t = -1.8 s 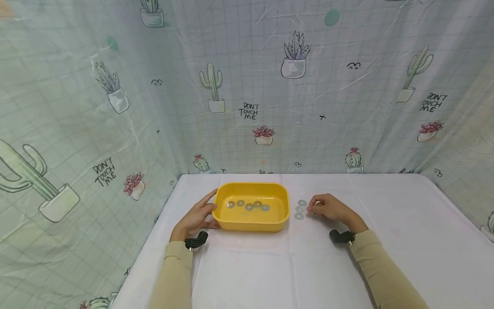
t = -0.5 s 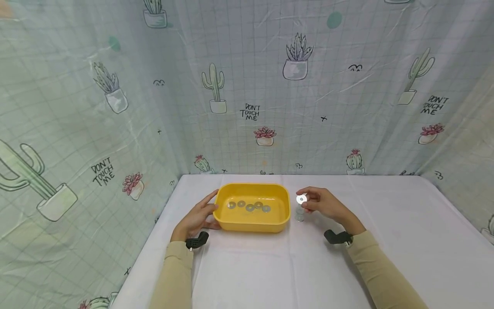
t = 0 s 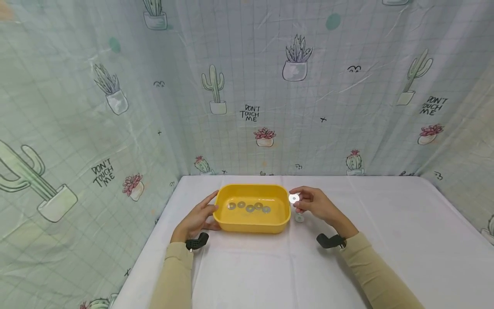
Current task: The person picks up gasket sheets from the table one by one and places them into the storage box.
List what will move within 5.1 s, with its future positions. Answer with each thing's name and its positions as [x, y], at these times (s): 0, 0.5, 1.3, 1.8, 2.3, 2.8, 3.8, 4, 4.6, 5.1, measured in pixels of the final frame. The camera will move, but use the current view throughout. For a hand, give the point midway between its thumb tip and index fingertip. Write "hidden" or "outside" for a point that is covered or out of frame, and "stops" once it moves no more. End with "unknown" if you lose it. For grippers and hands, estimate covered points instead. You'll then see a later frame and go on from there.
silver metal washer: [294, 198] [287, 197] [265, 200] [246, 202] [232, 204] [230, 210] [231, 218] stops
right hand: [290, 200] [283, 198] [260, 201] [241, 203] [229, 204] [226, 212] [231, 204] [237, 198] [286, 189] [300, 205]

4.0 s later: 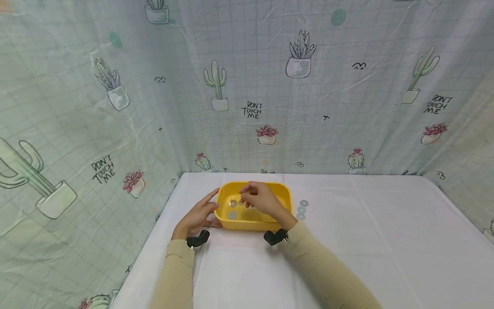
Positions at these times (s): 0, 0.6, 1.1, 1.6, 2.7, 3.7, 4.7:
right hand: [239, 196] [288, 187] [301, 203] [300, 211] stops

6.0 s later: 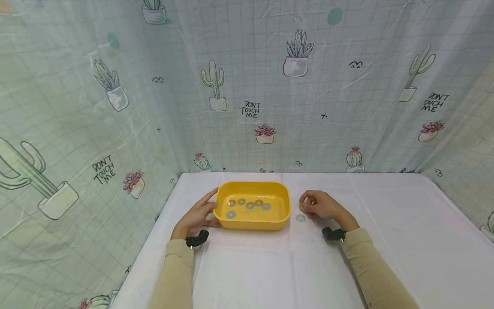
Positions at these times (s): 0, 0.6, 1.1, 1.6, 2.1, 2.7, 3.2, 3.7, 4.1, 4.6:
silver metal washer: [306, 203] [301, 200] [297, 193] [290, 191] [281, 192] [255, 196] [246, 198] [244, 206] [244, 211] [245, 214]
right hand: [300, 206] [299, 199] [295, 192] [288, 190] [278, 192] [251, 195] [243, 198] [241, 206] [239, 212] [241, 214]

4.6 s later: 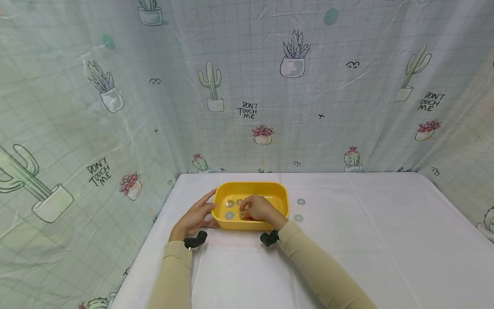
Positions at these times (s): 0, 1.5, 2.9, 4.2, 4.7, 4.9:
right hand: [239, 215] [289, 179] [299, 203] [299, 202] stops

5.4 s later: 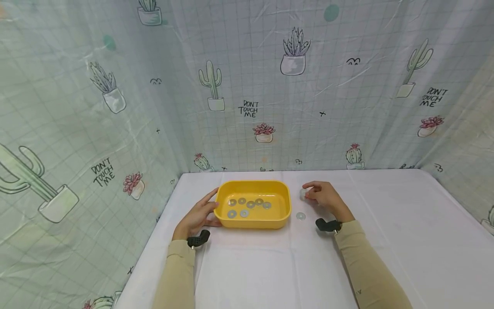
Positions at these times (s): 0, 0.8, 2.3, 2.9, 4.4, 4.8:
silver metal washer: [303, 194] [299, 183] [263, 195] [254, 202] [255, 216] [255, 216]
right hand: [303, 192] [297, 179] [261, 194] [252, 201] [256, 193] [286, 180]

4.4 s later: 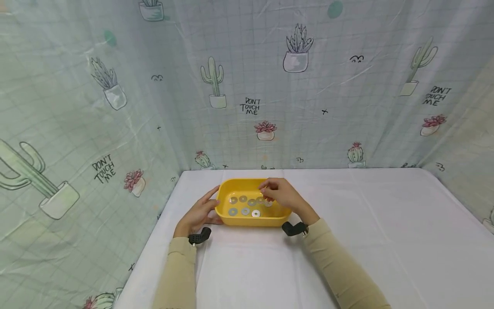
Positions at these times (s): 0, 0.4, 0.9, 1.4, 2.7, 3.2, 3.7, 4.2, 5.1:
silver metal washer: [302, 214] [302, 214] [302, 214] [302, 214] [299, 212] [300, 211] [302, 207] [300, 205] [297, 191]
right hand: [258, 191] [288, 179] [298, 202] [298, 213] [298, 213] [298, 213] [297, 210] [298, 205] [296, 190]

